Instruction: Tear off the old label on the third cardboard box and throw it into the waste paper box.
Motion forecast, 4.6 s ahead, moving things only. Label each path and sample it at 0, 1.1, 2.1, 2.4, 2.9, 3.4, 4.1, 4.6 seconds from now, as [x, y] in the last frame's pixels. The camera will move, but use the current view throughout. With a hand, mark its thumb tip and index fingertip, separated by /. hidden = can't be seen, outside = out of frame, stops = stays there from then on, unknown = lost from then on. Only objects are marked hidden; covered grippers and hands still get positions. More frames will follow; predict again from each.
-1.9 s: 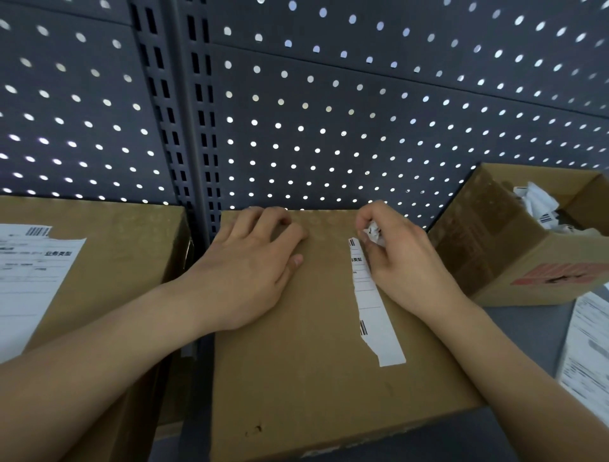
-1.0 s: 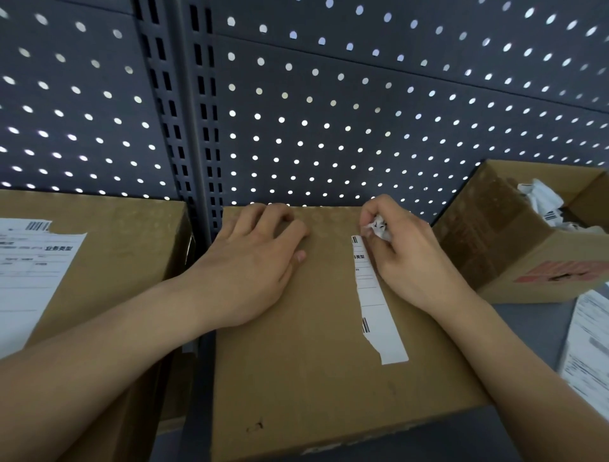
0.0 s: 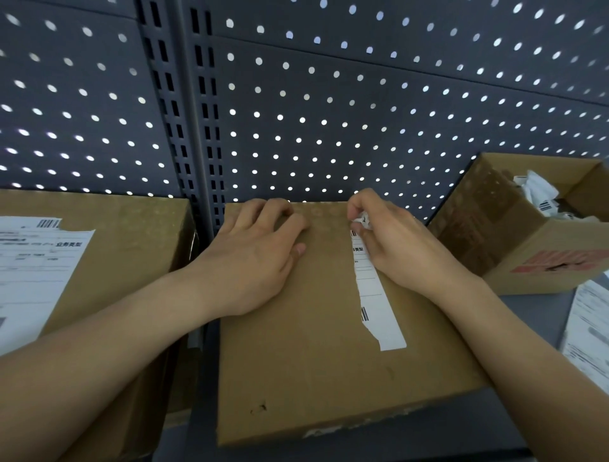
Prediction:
torn old white label: [373, 284] [377, 286] [382, 288] [391, 293] [425, 289] [428, 311] [464, 307] [520, 299]
left hand: [304, 241]/[309, 223] [306, 241]/[313, 221] [306, 240]/[310, 223] [307, 242]/[308, 223] [313, 249]/[317, 224] [319, 245]/[322, 226] [325, 246]/[323, 226] [333, 247]/[329, 226]
right hand: [355, 225]/[351, 217] [367, 233]/[364, 229] [378, 254]/[375, 258] [384, 259]/[386, 261] [407, 277]/[449, 266] [397, 312]/[406, 303] [423, 313]/[438, 282] [454, 305]/[498, 275]

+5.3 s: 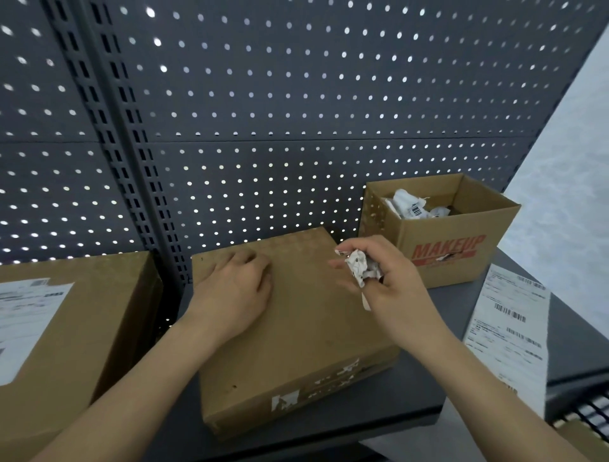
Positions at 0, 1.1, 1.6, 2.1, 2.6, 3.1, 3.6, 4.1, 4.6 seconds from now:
torn old white label: [362, 268] [494, 284] [496, 279] [487, 243] [467, 233] [463, 178] [446, 168] [427, 189] [426, 201]
left hand: [267, 272]/[270, 263] [379, 273]/[382, 271] [389, 283]/[394, 286] [387, 285]/[390, 291] [385, 288]/[388, 296] [385, 292]/[387, 302] stops
right hand: [364, 276]/[335, 253] [459, 258]/[448, 283] [453, 265]/[464, 279] [454, 230]/[449, 232] [438, 221]/[433, 223] [454, 171]/[443, 157] [432, 165]/[437, 186] [436, 170]/[438, 194] [432, 187]/[428, 189]

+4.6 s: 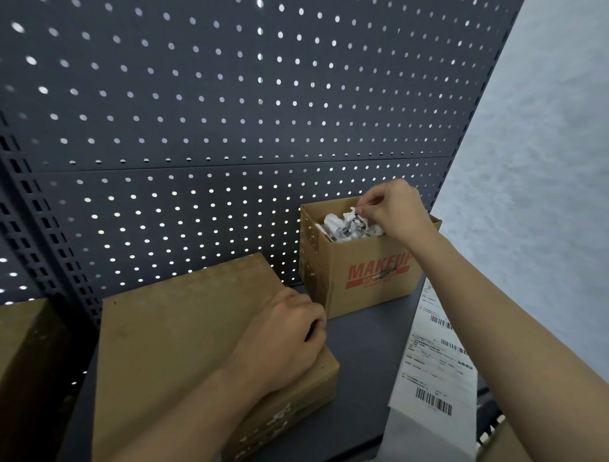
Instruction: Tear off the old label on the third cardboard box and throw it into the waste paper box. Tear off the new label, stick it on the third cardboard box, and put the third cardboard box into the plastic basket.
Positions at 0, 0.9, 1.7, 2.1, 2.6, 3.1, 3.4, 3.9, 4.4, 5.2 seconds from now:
torn old white label: [356, 223] [360, 226] [361, 222] [359, 225] [363, 225] [367, 220] stops
new white shipping label: [438, 379] [438, 379] [438, 379] [438, 379] [438, 379] [438, 379] [438, 379] [438, 379] [448, 381] [460, 381]
white label backing strip: [431, 421] [431, 421] [431, 421] [431, 421] [431, 421] [431, 421] [431, 421] [431, 421] [441, 460] outside
left hand: [320, 320]/[319, 333] [337, 335]/[330, 338] [336, 334]/[330, 338] [338, 334]/[330, 338] [338, 334]/[332, 338] [338, 333]/[332, 339] [340, 332]/[333, 342] [427, 376]/[413, 371] [443, 403]/[427, 360] [437, 375]/[433, 365]
right hand: [362, 208]/[359, 210] [376, 219]/[362, 210] [384, 215]/[377, 229] [374, 225]/[375, 225] [385, 216]/[367, 221] [382, 219]/[387, 217] [397, 216]/[391, 219] [473, 326]/[475, 327] [465, 388]/[477, 374] [492, 389]/[494, 394]

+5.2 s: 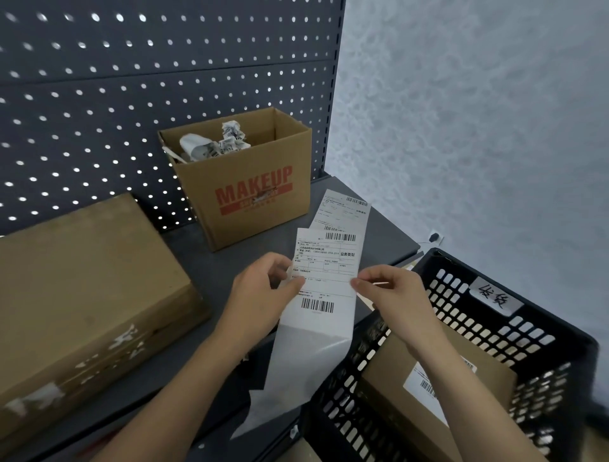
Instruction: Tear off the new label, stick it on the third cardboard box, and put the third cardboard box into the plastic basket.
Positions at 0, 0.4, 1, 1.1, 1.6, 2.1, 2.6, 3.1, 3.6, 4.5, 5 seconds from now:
new white shipping label: [324, 277] [320, 270] [307, 262] [321, 247] [322, 246] [314, 247] [313, 243] [329, 250] [360, 235] [413, 173] [306, 223]
white label backing strip: [310, 343] [311, 339] [294, 324] [295, 311] [302, 303] [279, 319] [272, 323] [274, 324] [275, 324] [285, 318] [285, 307]
left hand: [303, 276]/[298, 268] [299, 254]/[298, 256] [280, 240]/[290, 245] [278, 243]/[291, 247] [282, 280]/[286, 277] [293, 271]/[298, 266] [282, 277]/[290, 262] [264, 286]/[292, 271] [262, 290]/[263, 307] [282, 292]/[269, 295] [280, 206]/[306, 231]
right hand: [354, 279]/[354, 282] [355, 276]/[352, 278] [336, 279]/[333, 294] [347, 264]/[344, 287] [349, 256]/[349, 250] [290, 272]/[292, 266] [305, 260]/[298, 266] [354, 220]/[344, 227] [389, 184]/[379, 190] [453, 134]/[442, 137] [319, 236]/[315, 240]

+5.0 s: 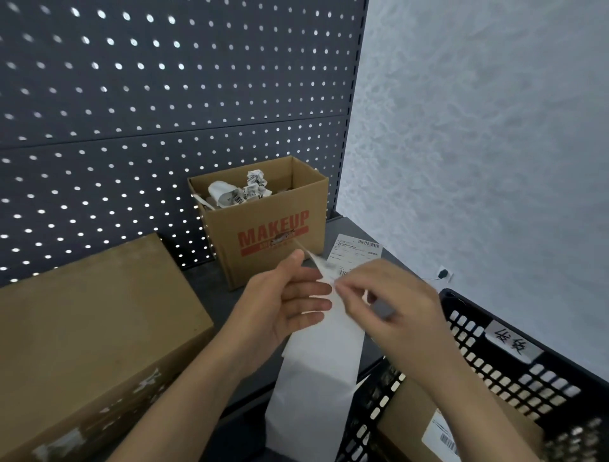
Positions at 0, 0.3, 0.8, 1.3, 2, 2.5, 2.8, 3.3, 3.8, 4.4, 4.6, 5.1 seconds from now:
new white shipping label: [328, 271] [321, 271] [218, 263] outside [9, 307] [37, 308] [43, 311] [44, 313] [42, 314] [34, 328] [27, 327] [39, 324]
left hand: [303, 254]/[325, 277] [297, 283]/[314, 284] [188, 276]/[209, 277] outside/[5, 328] outside/[28, 317] [35, 345]/[38, 327] [46, 342]/[42, 328] [50, 352]/[44, 332] [49, 355]/[42, 318] [41, 349]/outside [41, 350]/outside [50, 343]/[5, 292]
right hand: [341, 284]/[337, 289] [323, 325]/[323, 321] [279, 262]/[276, 261] [92, 274]/[82, 279] [101, 276]/[96, 279] [103, 293]/[103, 287] [109, 302]/[108, 290] [108, 306]/[105, 294] [108, 307]/[104, 292] [108, 305]/[111, 252] [96, 327]/[113, 257] [82, 330]/[100, 253]

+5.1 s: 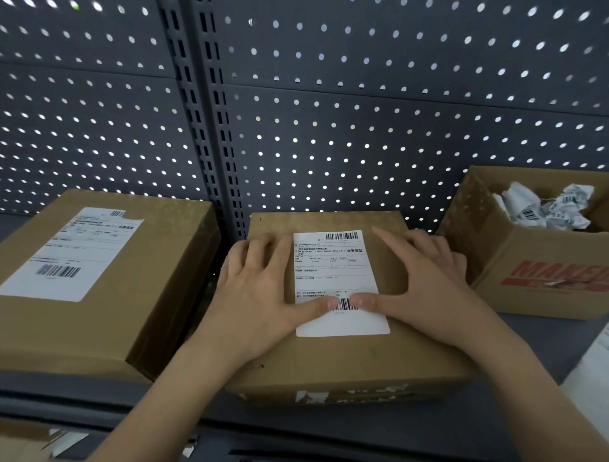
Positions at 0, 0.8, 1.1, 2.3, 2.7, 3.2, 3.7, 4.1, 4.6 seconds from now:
new white shipping label: [338, 282] [333, 273] stops
left hand: [335, 300]/[297, 227] [315, 229]/[290, 206] [305, 218]/[290, 202] [303, 210]/[305, 200] [330, 261]/[332, 222] [329, 268]/[308, 215] [327, 276]/[313, 228] [325, 280]/[310, 235] [296, 265]/[289, 225]
right hand: [354, 298]/[371, 221] [343, 229]/[383, 226] [351, 218]/[384, 225] [353, 215]/[363, 202] [330, 264]/[320, 229] [328, 262]/[339, 220] [329, 268]/[322, 233] [344, 274]/[351, 232] [354, 259]/[355, 227]

